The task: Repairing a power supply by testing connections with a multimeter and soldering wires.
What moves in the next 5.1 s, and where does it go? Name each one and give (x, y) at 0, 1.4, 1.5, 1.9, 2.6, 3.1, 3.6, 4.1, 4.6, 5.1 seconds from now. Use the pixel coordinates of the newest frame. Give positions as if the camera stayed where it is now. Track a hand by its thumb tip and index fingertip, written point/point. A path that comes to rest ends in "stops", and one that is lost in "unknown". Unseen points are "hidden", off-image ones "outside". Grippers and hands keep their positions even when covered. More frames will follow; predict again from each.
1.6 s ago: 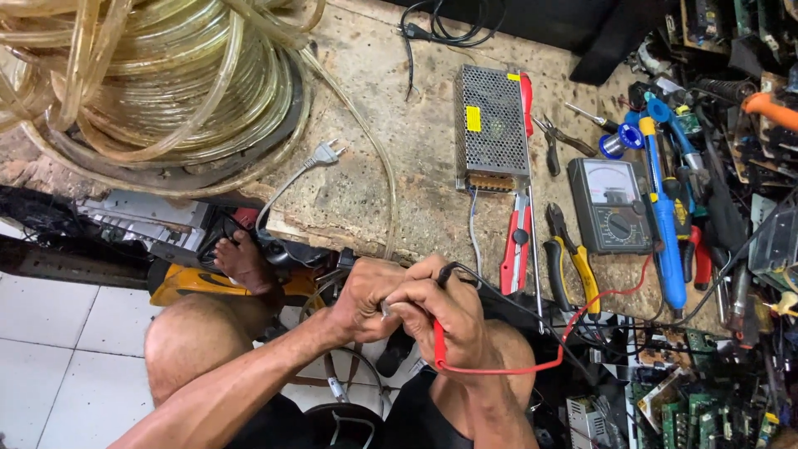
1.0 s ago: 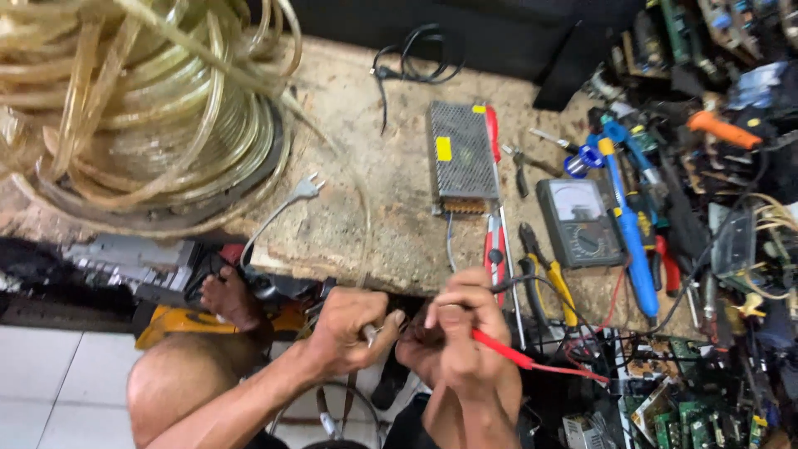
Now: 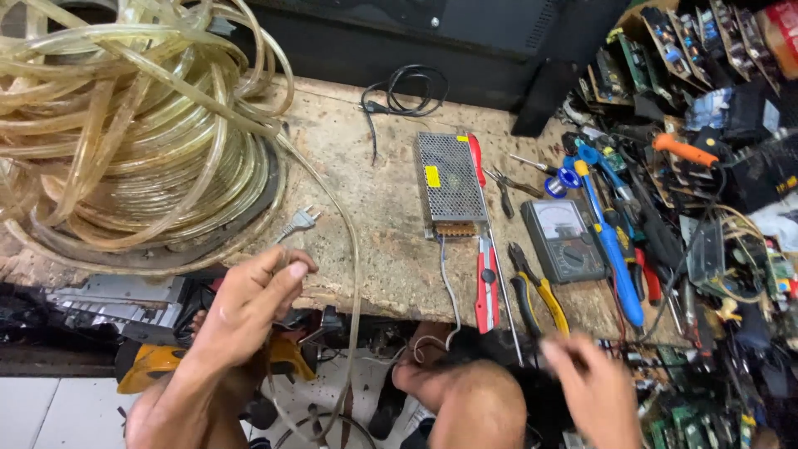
clear rope light end: (287, 264) (310, 239) (309, 237) (308, 232) (301, 242) (346, 269) (362, 283) (368, 306) (380, 314) (380, 318)
black power cord with plug: (401, 96) (377, 144) (378, 142) (373, 135) (357, 220) (362, 221) stops
left hand: (299, 269)/(312, 277) (325, 242)/(320, 256) (328, 241)/(320, 257) (323, 236)/(315, 254) (313, 241)/(322, 239) (350, 268)/(368, 268) (365, 284)/(372, 279) (370, 308)/(368, 320) (377, 317)/(367, 334) (376, 320)/(356, 337)
right hand: (549, 350)/(548, 348) (385, 239)/(384, 234) (394, 207)/(389, 196) (363, 142)/(371, 138) (359, 250)/(352, 211) (364, 263)/(359, 249) (380, 265)/(385, 280) (398, 289)/(391, 273) (392, 309)/(387, 305) (415, 294)/(434, 315)

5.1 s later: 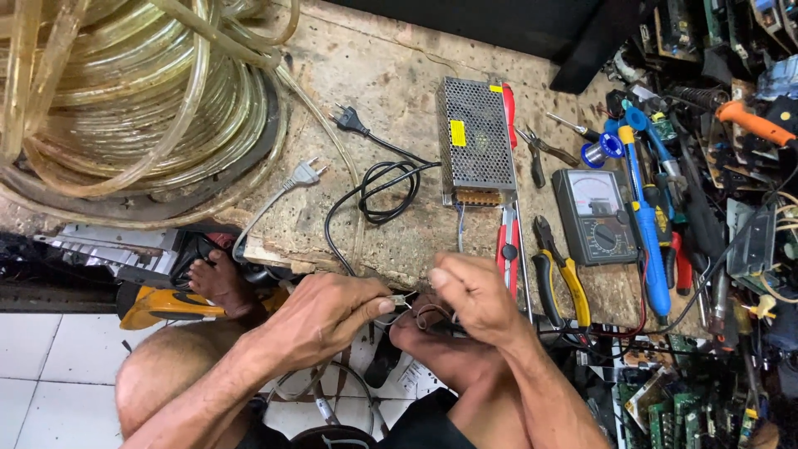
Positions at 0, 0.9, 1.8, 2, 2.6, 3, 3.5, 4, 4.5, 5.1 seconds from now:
clear rope light end: (397, 301) (396, 299) (361, 269) (365, 266) (369, 254) (366, 254) (394, 257) (393, 243) (386, 254) (423, 286)
blue solder spool: (602, 150) (602, 150) (602, 150) (601, 147) (479, 234) (440, 231) (440, 222) (417, 227) (424, 232) (428, 222)
left hand: (392, 303)/(368, 317) (392, 303)/(376, 315) (362, 268)/(364, 275) (369, 263)/(367, 270) (372, 254)/(382, 264) (371, 252)/(381, 259) (395, 256)/(403, 270) (387, 245)/(394, 257) (387, 250)/(406, 253) (418, 285)/(433, 288)
right hand: (436, 275)/(454, 299) (414, 299)/(407, 280) (636, 139)/(652, 134) (594, 151)/(609, 136) (487, 242)/(483, 196) (434, 230)/(442, 190) (420, 224)/(449, 200) (411, 248)/(413, 215) (424, 248)/(415, 207) (417, 230)/(430, 201)

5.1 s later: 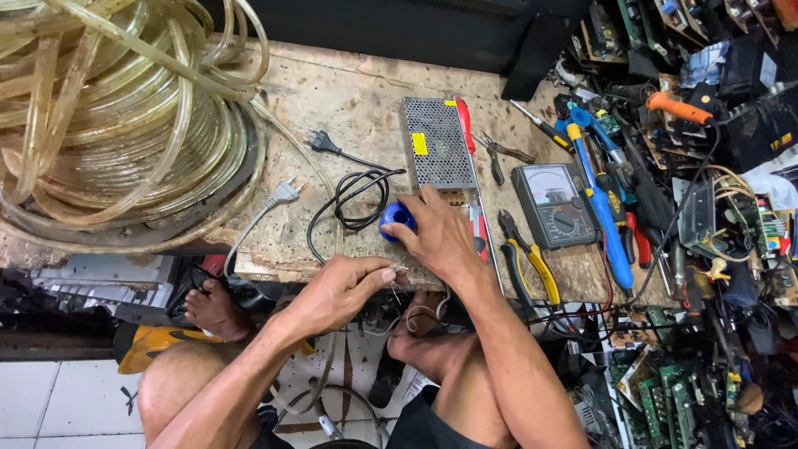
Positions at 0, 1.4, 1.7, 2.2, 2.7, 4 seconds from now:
clear rope light end: (395, 273) (397, 282) (399, 278) (399, 273) (399, 278) (342, 278)
left hand: (389, 271)/(405, 275) (391, 278)/(400, 292) (398, 272)/(406, 290) (387, 273)/(395, 288) (398, 276)/(407, 290) (340, 276)/(348, 283)
right hand: (387, 228)/(397, 202) (392, 232)/(392, 200) (389, 236)/(392, 202) (385, 232)/(397, 206) (383, 226)/(400, 206) (369, 269)/(363, 264)

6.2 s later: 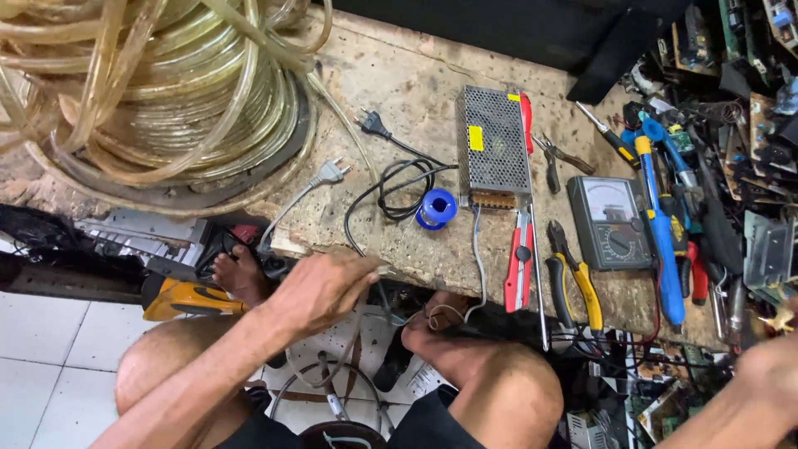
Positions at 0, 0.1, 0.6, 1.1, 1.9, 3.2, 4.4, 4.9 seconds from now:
orange-handled soldering iron: hidden (790, 360) (503, 362) (476, 346) (474, 342) (466, 340) stops
left hand: (371, 276)/(373, 268) (362, 279)/(363, 271) (372, 270)/(353, 288) (371, 273)/(364, 273) (372, 275)/(369, 266) stops
right hand: outside/(795, 325) outside/(783, 346) (510, 382)/(517, 366) (483, 363)/(487, 350) (480, 363)/(485, 348) (469, 360)/(475, 346) stops

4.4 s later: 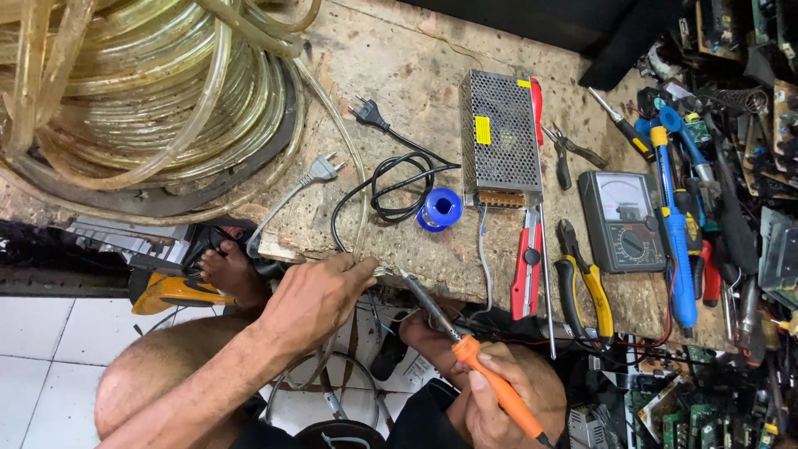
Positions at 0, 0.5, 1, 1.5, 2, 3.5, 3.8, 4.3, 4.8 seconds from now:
left hand: (371, 283)/(367, 267) (368, 281)/(367, 267) (369, 280)/(368, 267) (373, 281)/(372, 263) (373, 280)/(370, 262) (375, 278)/(375, 255) stops

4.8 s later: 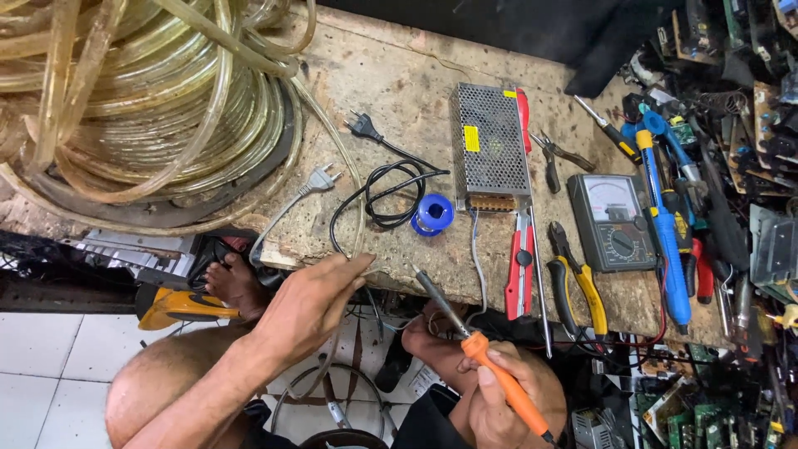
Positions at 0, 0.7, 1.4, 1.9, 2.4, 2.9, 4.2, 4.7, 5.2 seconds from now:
clear rope light end: (370, 267) (369, 276) (351, 273) (358, 272) (376, 273) (377, 269) stops
orange-handled soldering iron: (480, 350) (484, 354) (490, 352) (487, 350) (482, 355) (471, 348) (463, 344) stops
left hand: (360, 286)/(373, 256) (361, 285)/(366, 272) (337, 280)/(359, 276) (349, 266)/(365, 292) (371, 279)/(362, 305) (375, 269)/(364, 298) stops
right hand: (482, 371)/(490, 356) (487, 373)/(493, 360) (499, 372)/(501, 361) (496, 369)/(502, 358) (488, 373)/(493, 361) (476, 370)/(481, 353) (469, 365)/(475, 350) stops

